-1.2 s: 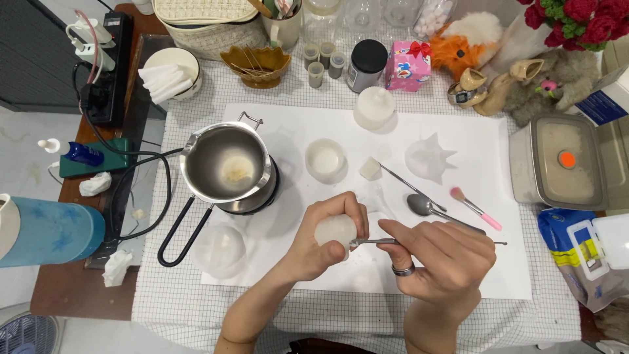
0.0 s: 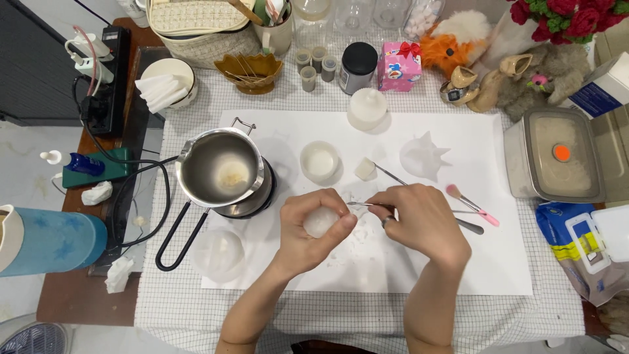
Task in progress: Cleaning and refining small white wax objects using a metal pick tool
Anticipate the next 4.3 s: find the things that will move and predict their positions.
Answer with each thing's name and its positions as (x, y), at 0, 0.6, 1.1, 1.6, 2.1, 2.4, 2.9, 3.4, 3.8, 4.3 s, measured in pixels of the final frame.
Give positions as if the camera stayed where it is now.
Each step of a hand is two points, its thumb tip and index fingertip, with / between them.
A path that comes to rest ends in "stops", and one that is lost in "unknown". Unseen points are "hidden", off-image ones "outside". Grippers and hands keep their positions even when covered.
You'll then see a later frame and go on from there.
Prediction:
small white wax figurine: (320, 221) (328, 199) (319, 193) (336, 206) (353, 219) (355, 200) (343, 179) (324, 196) (383, 197) (377, 229)
thin metal pick tool: (417, 208) (422, 180) (433, 177) (413, 185) (459, 187) (450, 190) (434, 196) stops
left hand: (359, 215)/(348, 221) (331, 174)/(341, 176) (313, 164)/(335, 175) (363, 198)/(363, 205) (366, 221)/(357, 220) (372, 214)/(354, 200) (327, 170)/(352, 165) (305, 153)/(355, 138) (354, 214)/(378, 187) (366, 237)/(381, 225)
right hand: (379, 210)/(379, 220) (389, 190)/(386, 194) (383, 173)/(398, 184) (364, 193)/(357, 195) (405, 179)/(407, 184) (410, 181)/(402, 179) (330, 193)/(329, 158) (321, 225)/(323, 181) (361, 226)/(369, 181) (350, 261)/(353, 210)

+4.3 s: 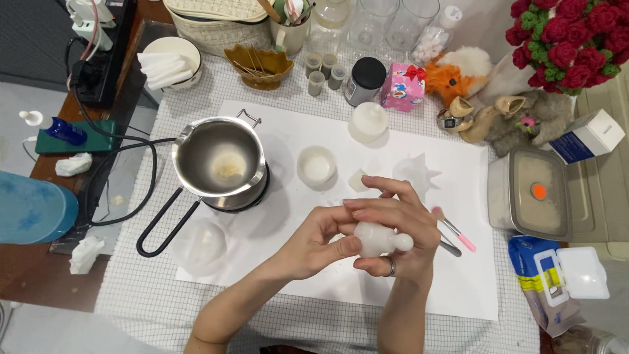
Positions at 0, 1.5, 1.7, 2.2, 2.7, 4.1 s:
small white wax figurine: (378, 239) (372, 269) (375, 277) (380, 268) (366, 277) (357, 262)
left hand: (367, 245)/(381, 236) (359, 282)/(387, 255) (358, 286)/(392, 258) (365, 266)/(387, 253) (361, 300)/(391, 281) (347, 282)/(384, 267)
right hand: (349, 268)/(356, 218) (340, 306)/(330, 233) (336, 293)/(331, 249) (352, 281)/(341, 229) (347, 300)/(334, 245) (341, 287)/(338, 236)

